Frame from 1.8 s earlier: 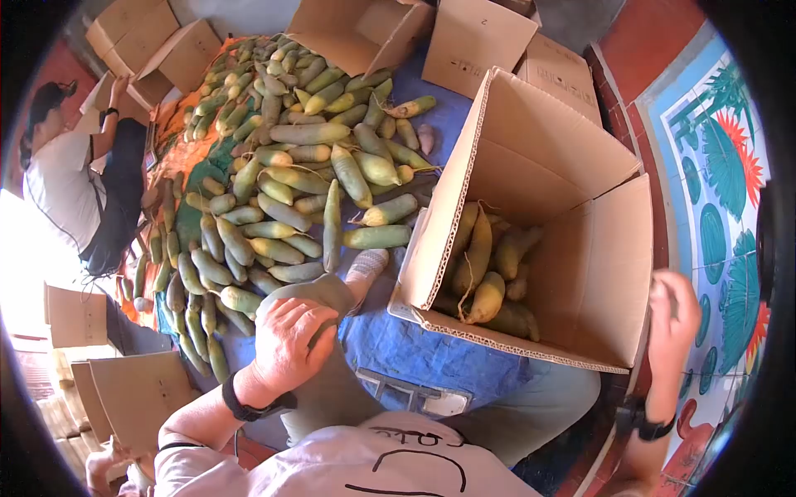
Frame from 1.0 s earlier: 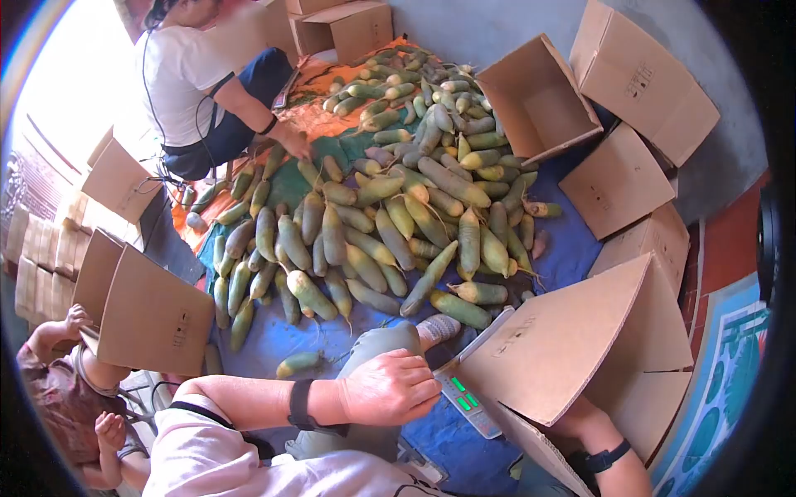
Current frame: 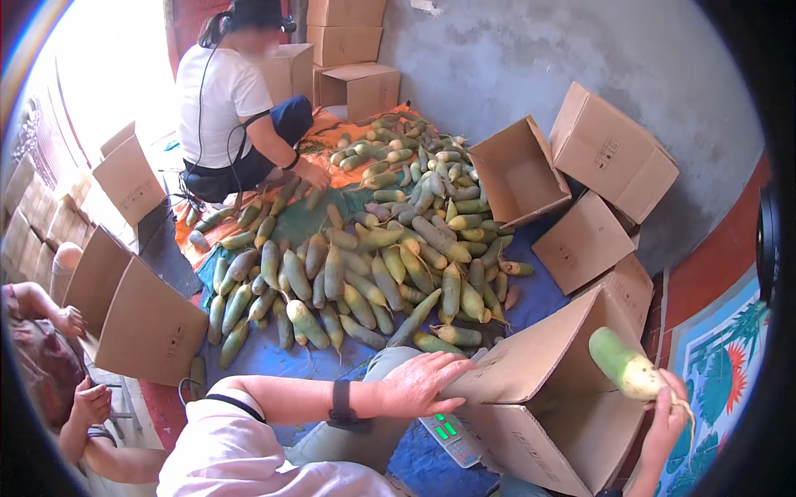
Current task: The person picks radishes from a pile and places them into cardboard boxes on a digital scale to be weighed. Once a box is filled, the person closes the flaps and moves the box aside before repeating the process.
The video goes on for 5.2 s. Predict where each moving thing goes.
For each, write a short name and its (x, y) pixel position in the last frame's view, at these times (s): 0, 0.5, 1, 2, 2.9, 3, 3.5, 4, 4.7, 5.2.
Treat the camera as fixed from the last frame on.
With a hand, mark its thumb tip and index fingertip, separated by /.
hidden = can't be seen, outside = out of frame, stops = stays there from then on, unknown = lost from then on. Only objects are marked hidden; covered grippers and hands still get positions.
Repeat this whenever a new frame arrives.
green radish with pale tip: (624, 364) (522, 406) (403, 277) (391, 338) stops
thick green radish: hidden hidden hidden hidden hidden hidden (606, 385) (581, 412) (399, 294) (383, 327)
left hand: (457, 402)/(472, 369) (463, 412)/(481, 367) (396, 305)/(381, 279) (453, 403)/(462, 364) (442, 392)/(444, 367) (442, 392)/(443, 368) (447, 396)/(447, 372) (482, 424)/(508, 367) (382, 324)/(384, 294) (386, 360)/(388, 347)
right hand: (659, 391)/(656, 378) (588, 428)/(576, 412) (585, 433)/(582, 426) (591, 402)/(588, 401) (528, 343)/(501, 336) (529, 364)/(512, 354) (643, 395)/(650, 369) (657, 458)/(674, 419) (597, 458)/(603, 441) (564, 464)/(574, 454)

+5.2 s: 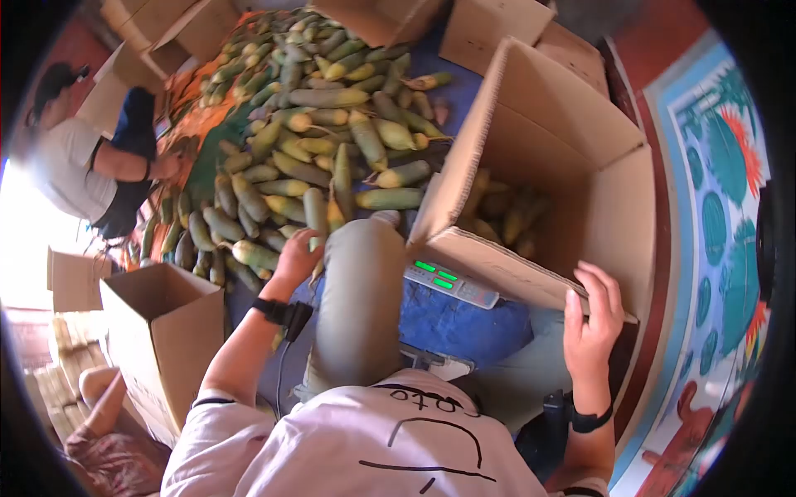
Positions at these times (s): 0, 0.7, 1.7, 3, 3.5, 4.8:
short green and yellow radish: hidden (464, 205) (464, 205) hidden (568, 144) (370, 212)
left hand: (321, 247)/(317, 232) (396, 244)/(375, 195) (389, 248)/(369, 207) (353, 241)/(343, 205) (362, 246)/(351, 213) (361, 239)/(360, 221)
right hand: (574, 293)/(581, 275) (626, 301)/(631, 285) (634, 303)/(635, 296) (462, 199)/(459, 195) (621, 123)/(623, 132) (556, 186)/(555, 177)

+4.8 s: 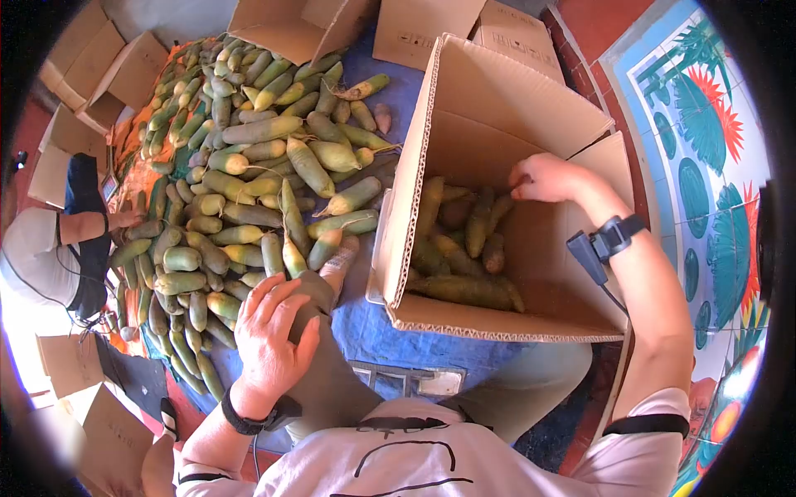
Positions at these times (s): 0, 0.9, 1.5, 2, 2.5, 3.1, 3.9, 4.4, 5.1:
long green radish: (463, 292) (517, 257) (589, 204) (405, 348) (234, 250) (264, 263) stops
left hand: (307, 320)/(302, 302) (307, 320)/(293, 297) (323, 334)/(287, 291) (317, 375)/(274, 344) (229, 288)/(203, 274) (254, 303)/(241, 287) (257, 322)/(249, 302) (234, 334)/(222, 319) (284, 324)/(261, 316)
right hand: (518, 197)/(516, 185) (518, 235)/(504, 222) (709, 282)/(709, 208) (539, 421)/(534, 365) (559, 305)/(559, 278) (616, 323)/(612, 300) (649, 348)/(652, 330) (635, 329)/(637, 307) (600, 326)/(603, 320)

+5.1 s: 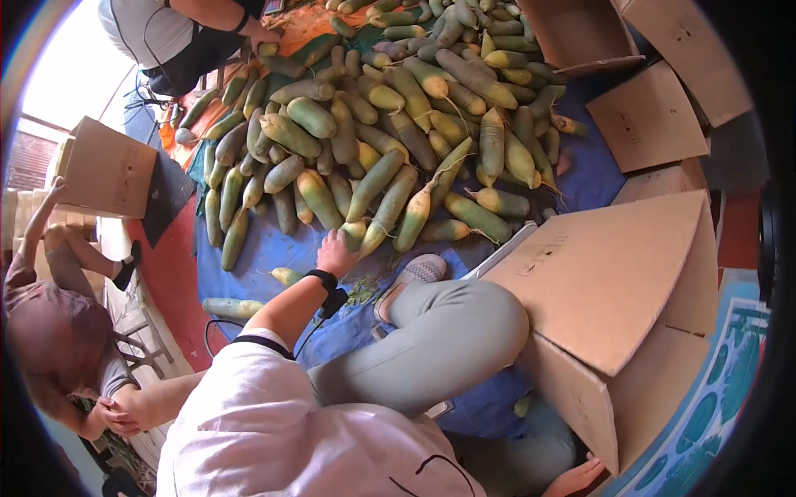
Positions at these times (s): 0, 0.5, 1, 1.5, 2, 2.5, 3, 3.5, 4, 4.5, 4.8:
thick green radish: (389, 207) (389, 207) (389, 207) (399, 194) (429, 178) (489, 80) (426, 192) stops
slender tapered radish: (352, 236) (337, 258) (354, 259) (371, 259) (408, 223) (464, 131) (488, 190) stops
left hand: (360, 255)/(342, 230) (381, 246)/(351, 221) (391, 256)/(369, 233) (391, 236)/(380, 220) (416, 217)/(413, 206) (476, 120)/(473, 117) (575, 464)/(591, 479) outside (538, 416)/(570, 406) (302, 236)/(307, 226) (303, 288)/(309, 274)

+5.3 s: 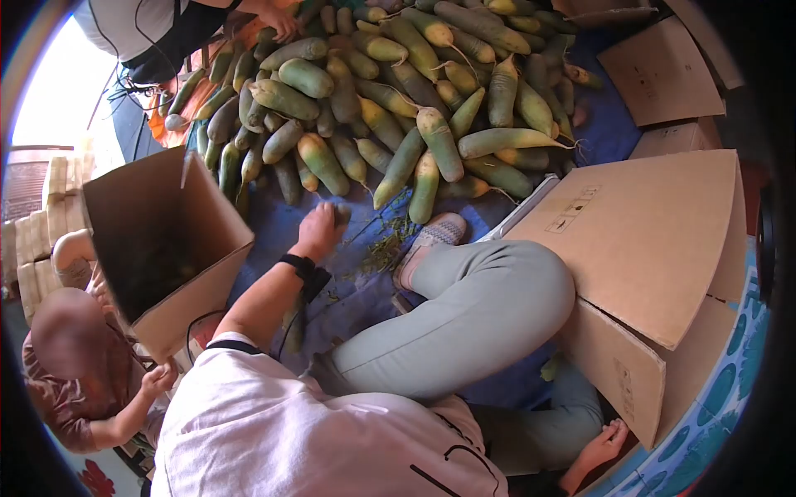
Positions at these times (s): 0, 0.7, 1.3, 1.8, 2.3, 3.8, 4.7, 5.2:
open cardboard box: (634, 280) (634, 280) (634, 280) (634, 280) (634, 280) (659, 288) (657, 288) (709, 228)
small green radish: (337, 216) hidden hidden hidden hidden hidden (399, 249) (399, 249)
left hand: (342, 225)/(332, 211) (435, 230)/(435, 226) (471, 378)/(468, 346) (443, 444)/(447, 416) (435, 375)/(431, 352) (699, 272)/(676, 266) (673, 239)/(657, 238) (255, 145)/(259, 109)
right hand: (618, 422)/(619, 418) (617, 426)/(620, 423) (621, 434)/(622, 431) (620, 432)/(622, 427) (614, 437)/(617, 433) (681, 382)/(680, 369) (674, 385)/(674, 375) unknown

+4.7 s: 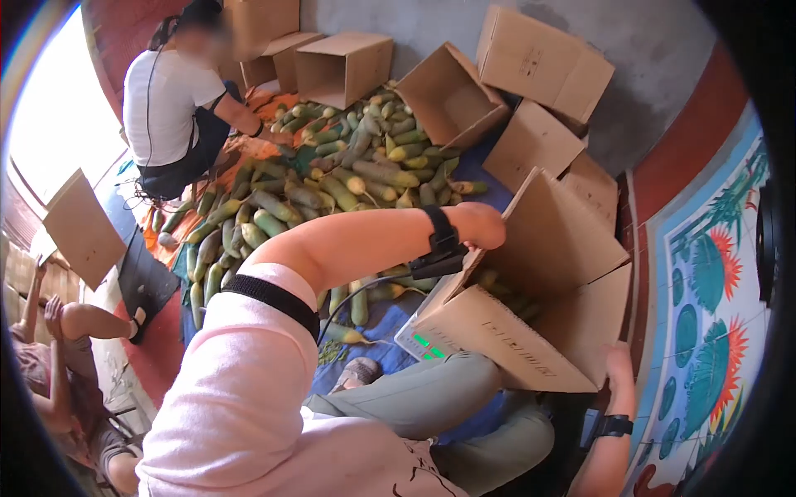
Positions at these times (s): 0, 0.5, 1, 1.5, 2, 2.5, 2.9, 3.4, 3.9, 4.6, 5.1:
open cardboard box: (535, 292) (431, 210) (151, 292) (173, 316) (242, 408) (242, 408) (242, 408) hidden hidden hidden hidden
left hand: (486, 242)/(479, 248) (287, 211)/(288, 205) (121, 341)/(121, 339) (123, 356)/(124, 351) (179, 329)/(173, 317) (407, 349)/(414, 305) (469, 365)/(480, 333) (473, 357)/(490, 329) (461, 353)/(476, 331) (470, 353)/(479, 337) (477, 358)/(484, 345)
right hand: (603, 347)/(600, 342) (577, 258)/(569, 254) (234, 309)/(254, 297) (275, 342)/(284, 326) (504, 358)/(507, 348) (544, 395)/(546, 390) (553, 399)/(555, 396) (562, 403)/(562, 405) (541, 389)/(543, 390) outside unknown

